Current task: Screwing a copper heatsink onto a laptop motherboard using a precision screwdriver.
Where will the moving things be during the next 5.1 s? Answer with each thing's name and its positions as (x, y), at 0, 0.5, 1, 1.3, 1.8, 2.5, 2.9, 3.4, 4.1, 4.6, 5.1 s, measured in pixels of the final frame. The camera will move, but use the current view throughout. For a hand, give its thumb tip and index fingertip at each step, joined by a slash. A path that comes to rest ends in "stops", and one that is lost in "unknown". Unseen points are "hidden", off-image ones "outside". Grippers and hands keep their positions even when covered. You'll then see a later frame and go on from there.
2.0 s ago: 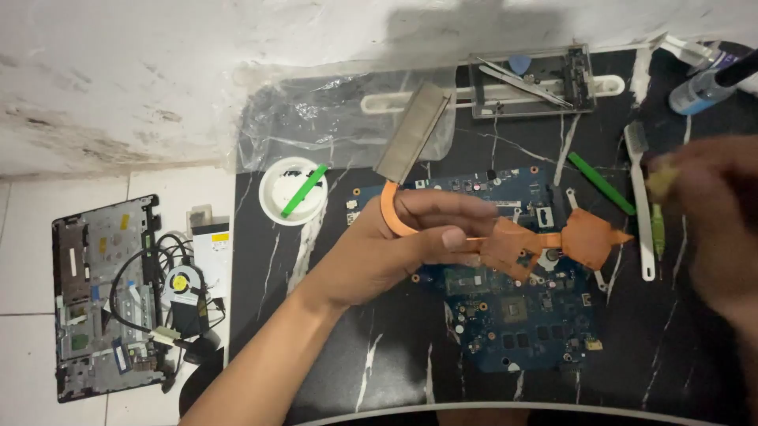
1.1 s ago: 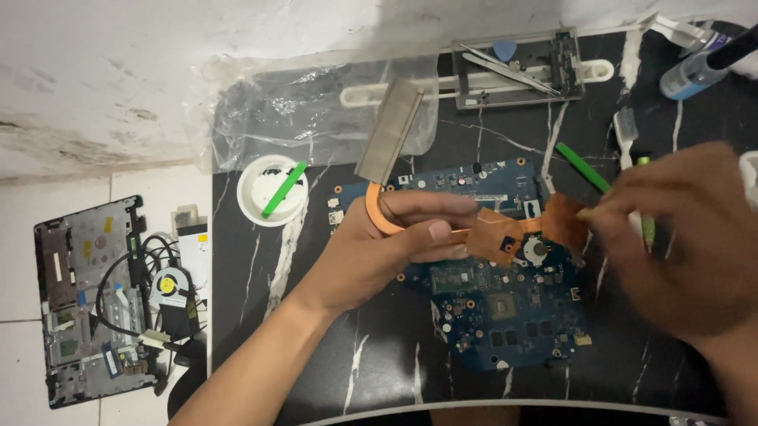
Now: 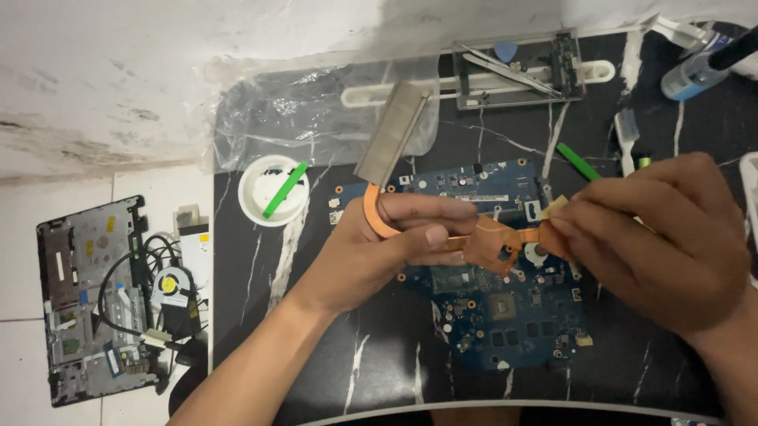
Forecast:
copper heatsink with heat pipe: (456, 243) (446, 230) (444, 230) (443, 231) (434, 226) (450, 232) (465, 243) (466, 245) (459, 242) (454, 240) (453, 243)
small piece of yellowish tape: (553, 208) (557, 244) (541, 226) (565, 237) (548, 238) (536, 224) (490, 249) (490, 243) (501, 230) (509, 228) (502, 258)
left hand: (442, 234)/(469, 210) (431, 219)/(457, 194) (428, 214)/(455, 194) (427, 217)/(454, 193) (419, 213)/(443, 185) (436, 217)/(461, 193) (458, 229)/(486, 207) (457, 232)/(484, 206) (448, 228)/(475, 203) stops
right hand: (579, 248)/(568, 214) (577, 268)/(571, 240) (569, 264)/(551, 231) (577, 252)/(580, 240) (584, 276)/(559, 249) (540, 243)/(555, 224) (494, 261)/(504, 242) (491, 258)/(500, 241) (509, 254)/(507, 230) (524, 250)/(524, 228) (510, 279)/(514, 263)

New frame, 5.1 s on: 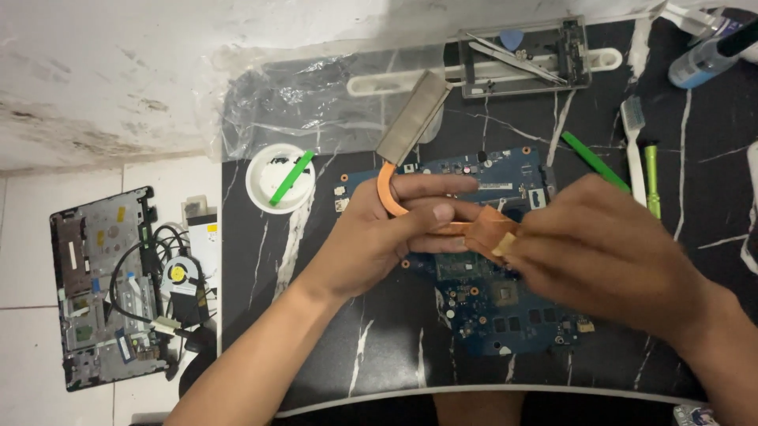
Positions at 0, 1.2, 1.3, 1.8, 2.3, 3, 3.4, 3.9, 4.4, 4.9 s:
copper heatsink with heat pipe: (456, 228) (463, 233) (458, 227) (443, 214) (439, 212) (439, 216) (434, 207) (409, 181) (410, 179) (416, 182)
small piece of yellowish tape: (505, 245) (540, 227) (552, 219) (553, 237) (551, 237) (576, 204) (546, 237) (663, 142) (636, 162) (644, 154)
left hand: (449, 209)/(477, 186) (455, 214)/(481, 192) (450, 208)/(475, 185) (432, 196)/(458, 168) (428, 192)/(456, 166) (431, 196)/(459, 171) (422, 188)/(450, 165) (395, 164)/(421, 138) (397, 160)/(424, 135) (404, 162)/(428, 136)
right hand: (512, 265)/(516, 249) (555, 264)/(546, 238) (563, 256)/(560, 228) (573, 266)/(559, 243) (570, 265)/(560, 234) (590, 229)/(590, 204) (567, 270)/(553, 239) (673, 139)/(681, 138) (640, 162)/(639, 152) (668, 156)/(682, 135)

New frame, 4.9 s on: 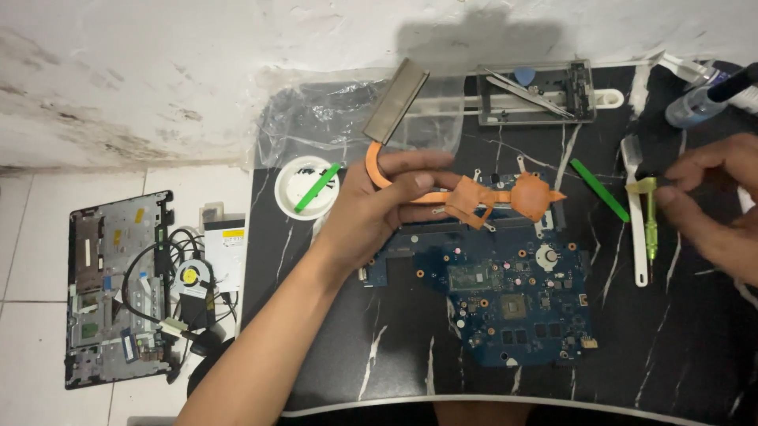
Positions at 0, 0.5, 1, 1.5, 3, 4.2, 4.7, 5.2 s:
copper heatsink with heat pipe: (437, 198) (477, 216) (473, 223) (458, 227) (442, 253) (457, 314) (449, 343) (446, 277)
left hand: (428, 179)/(450, 158) (455, 223)/(476, 214) (447, 246)/(474, 219) (447, 223)/(486, 211) (422, 248)/(423, 239) (402, 302)/(428, 315) (390, 333)/(402, 319) (391, 279)/(397, 261)
right hand: (665, 190)/(678, 171) (642, 194)/(589, 181) (595, 263)/(580, 201) (592, 280)/(588, 195) (526, 292)/(502, 275) (546, 314)/(524, 321) (537, 366)/(514, 358) (560, 363)/(553, 290)

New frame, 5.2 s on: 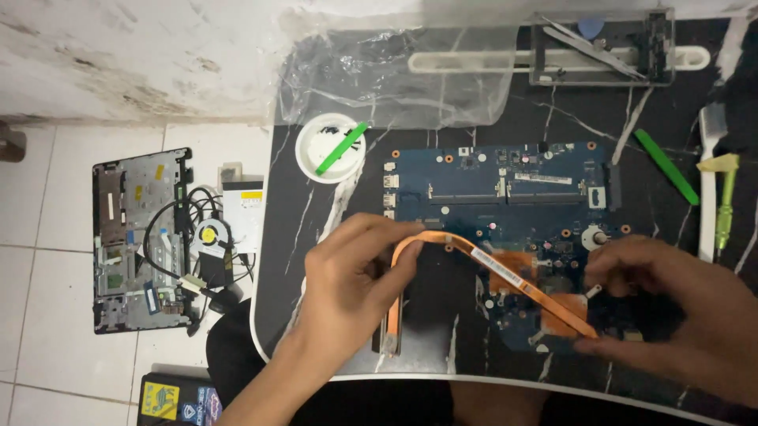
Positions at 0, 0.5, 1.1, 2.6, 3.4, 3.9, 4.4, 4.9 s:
copper heatsink with heat pipe: (471, 250) (463, 250) (472, 222) (467, 248) (468, 247) stops
left hand: (414, 248)/(422, 229) (416, 247)/(416, 235) (418, 221)/(418, 216) (421, 247)/(421, 231) (417, 245)/(420, 229) (417, 237)/(422, 221) stops
right hand: (586, 347)/(587, 270) (594, 331)/(571, 286) (620, 288)/(607, 262) (587, 339)/(581, 308) (588, 339)/(578, 305) (580, 333)/(578, 301) (583, 340)/(575, 306) (580, 335)/(551, 292)

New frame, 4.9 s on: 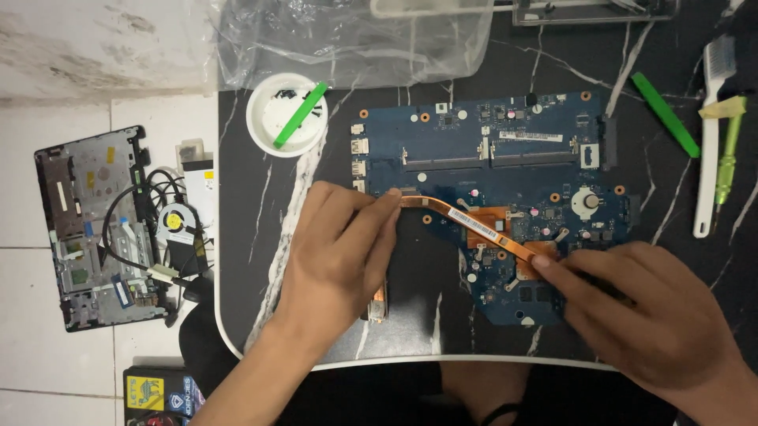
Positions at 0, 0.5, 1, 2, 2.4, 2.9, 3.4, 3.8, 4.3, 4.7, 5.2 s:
left hand: (393, 214)/(397, 193) (394, 210)/(395, 191) (393, 211)/(394, 190) (391, 212)/(395, 194) (391, 211)/(397, 193) (394, 211)/(398, 187) (406, 238)/(442, 219) (413, 241)/(444, 215) (418, 240)/(444, 213) (416, 238)/(444, 211) (407, 240)/(443, 211)

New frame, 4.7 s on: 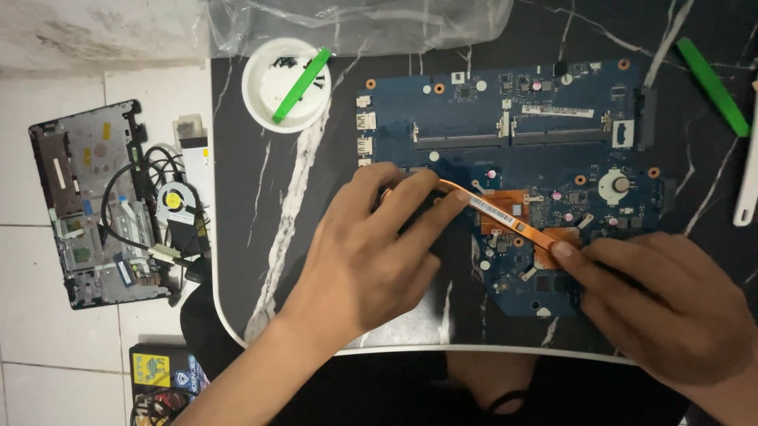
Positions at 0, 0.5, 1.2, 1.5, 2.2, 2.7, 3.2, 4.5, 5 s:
copper heatsink with heat pipe: (467, 196) (468, 198) (469, 198) (469, 198) (467, 198) (466, 198) (465, 197) (478, 207) (474, 204)
left hand: (425, 223)/(457, 194) (415, 225)/(455, 194) (416, 211)/(459, 192) (430, 235)/(459, 194) (427, 216)/(459, 196) (424, 221)/(469, 205) (458, 223)/(492, 212) (426, 231)/(473, 209) (429, 215)/(475, 198)
right hand: (584, 293)/(562, 254) (585, 288)/(562, 254) (582, 294)/(561, 252) (583, 292)/(562, 254) (577, 294)/(556, 250) (582, 294)/(564, 254) (576, 295)/(564, 257) outside unknown

